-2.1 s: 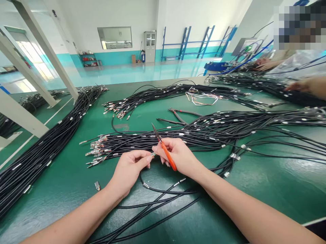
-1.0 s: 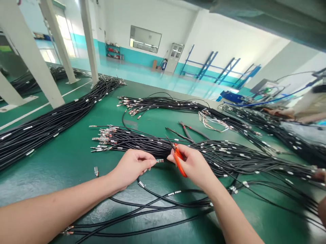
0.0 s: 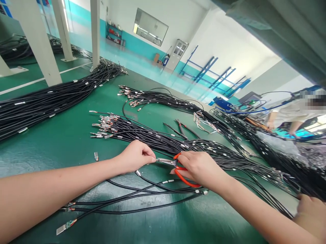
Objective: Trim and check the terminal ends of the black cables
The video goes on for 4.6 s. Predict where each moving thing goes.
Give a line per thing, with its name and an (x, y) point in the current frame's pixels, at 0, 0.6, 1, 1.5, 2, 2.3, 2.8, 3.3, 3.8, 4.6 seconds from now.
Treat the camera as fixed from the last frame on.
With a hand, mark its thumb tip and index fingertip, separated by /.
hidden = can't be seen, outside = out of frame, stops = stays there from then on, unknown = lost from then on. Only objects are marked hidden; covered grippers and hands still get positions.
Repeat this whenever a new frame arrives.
orange-handled scissors: (178, 167) (179, 167) (176, 166) (174, 164) stops
right hand: (172, 169)/(183, 165) (172, 167)/(184, 167) (169, 169)/(178, 162) stops

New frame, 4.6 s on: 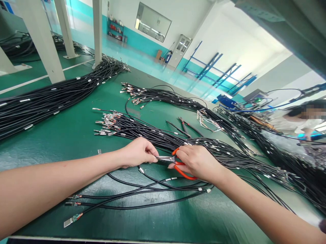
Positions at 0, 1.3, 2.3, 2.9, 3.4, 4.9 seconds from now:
orange-handled scissors: (177, 162) (172, 148) (168, 120) (155, 118) stops
slim black tweezers: (177, 129) (177, 129) hidden (174, 121) (168, 132) (159, 138)
black cable with metal terminal: (168, 186) (168, 183) (167, 184) (166, 182) (166, 176) (163, 176)
left hand: (158, 161)/(159, 161) (160, 150)/(159, 149) (160, 149)/(159, 151) (161, 144)/(160, 146) (158, 138)/(159, 140) (159, 139)/(159, 142)
right hand: (169, 166)/(181, 160) (163, 145)/(167, 152) (169, 122)/(172, 122) (176, 122)/(177, 122) (170, 137)/(166, 131) (163, 142)/(159, 131)

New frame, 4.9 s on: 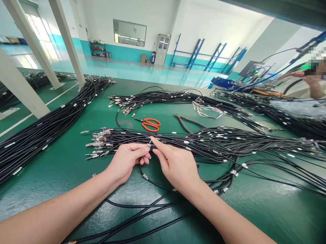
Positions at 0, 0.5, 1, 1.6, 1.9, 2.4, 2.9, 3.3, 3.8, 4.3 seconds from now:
slim black tweezers: (154, 145) (155, 146) (169, 140) (167, 142) (168, 141) (168, 142) (169, 143) (172, 143) (165, 145) (152, 140)
black cable with metal terminal: (166, 189) (166, 189) (168, 191) (169, 193) (170, 202) (170, 201) (174, 202) (166, 204) (168, 205) hidden
left hand: (151, 148)/(153, 151) (152, 149)/(153, 151) (153, 149)/(154, 154) (154, 152)/(155, 158) (156, 154)/(159, 159) (156, 153)/(159, 157) (158, 154)/(162, 157) (140, 163)/(146, 147) (121, 234)/(120, 217) (117, 218)/(117, 210)
right hand: (157, 149)/(151, 138) (158, 148)/(153, 135) (159, 140)/(158, 137) (153, 143)/(155, 146) (158, 140)/(163, 150) (158, 141)/(164, 152) (157, 142)/(166, 153) (161, 141)/(164, 149) (160, 145)/(157, 147) (153, 139)/(149, 136)

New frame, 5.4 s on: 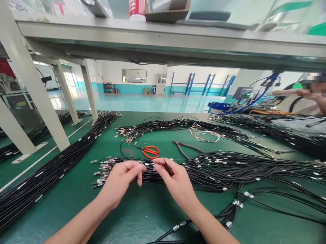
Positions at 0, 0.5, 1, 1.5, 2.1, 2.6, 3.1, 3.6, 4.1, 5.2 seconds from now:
slim black tweezers: (166, 167) (161, 172) (162, 172) (166, 168) (163, 168) (163, 168) (167, 165) (171, 166) (163, 169) (163, 170)
black cable with metal terminal: (150, 166) (154, 180) (153, 179) (156, 175) (154, 175) (154, 174) (141, 162) (150, 229) (158, 233) (158, 233)
left hand: (143, 164)/(144, 176) (155, 188)/(152, 187) (152, 185)/(152, 194) (151, 182)/(151, 180) (147, 179)/(147, 185) (147, 178)/(148, 179) (120, 150)/(119, 151) (147, 177)/(144, 185) (153, 188)/(152, 189) (149, 184)/(153, 177)
right hand: (155, 165)/(151, 165) (152, 170)/(160, 181) (153, 171)/(160, 182) (155, 167)/(161, 178) (154, 167)/(162, 180) (154, 167)/(161, 179) (160, 164)/(159, 166) (157, 166)/(156, 171) (154, 170)/(161, 184) (154, 170)/(161, 183)

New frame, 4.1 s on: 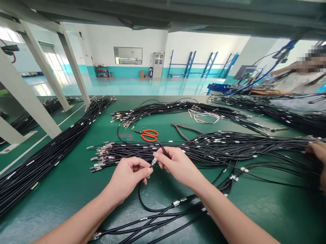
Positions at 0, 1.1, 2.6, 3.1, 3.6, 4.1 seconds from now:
slim black tweezers: (164, 150) (164, 151) (165, 152) (156, 158) (160, 155) (177, 148)
black cable with metal terminal: hidden hidden hidden hidden (128, 158) (161, 155)
left hand: (154, 170)/(153, 171) (149, 166)/(153, 159) (143, 168)/(147, 158) (95, 218)/(95, 225) (106, 160)/(107, 154) (157, 156)/(156, 163)
right hand: (154, 152)/(162, 165) (154, 152)/(161, 164) (154, 150)/(158, 161) (150, 157)/(150, 161) (155, 151)/(155, 157) (163, 144)/(164, 153)

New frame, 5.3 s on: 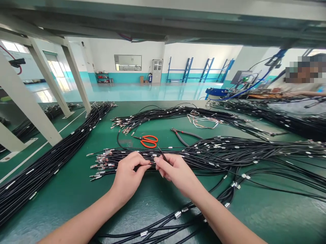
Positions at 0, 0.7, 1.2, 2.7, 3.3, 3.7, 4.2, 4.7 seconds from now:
slim black tweezers: (163, 156) (162, 159) (163, 157) (165, 155) (175, 152) (167, 153) stops
black cable with metal terminal: (154, 163) (152, 163) (153, 163) (139, 149) (151, 203) (156, 209) stops
left hand: (148, 162)/(151, 167) (146, 161)/(147, 167) (147, 162)/(150, 162) (118, 131)/(119, 128) (147, 152)/(151, 156) (159, 169)/(158, 178) (157, 167)/(157, 171) (156, 167)/(156, 170)
right hand: (155, 157)/(158, 169) (153, 161)/(157, 170) (153, 160)/(157, 168) (160, 153)/(154, 151) (160, 151)/(160, 158) (158, 157)/(161, 166) stops

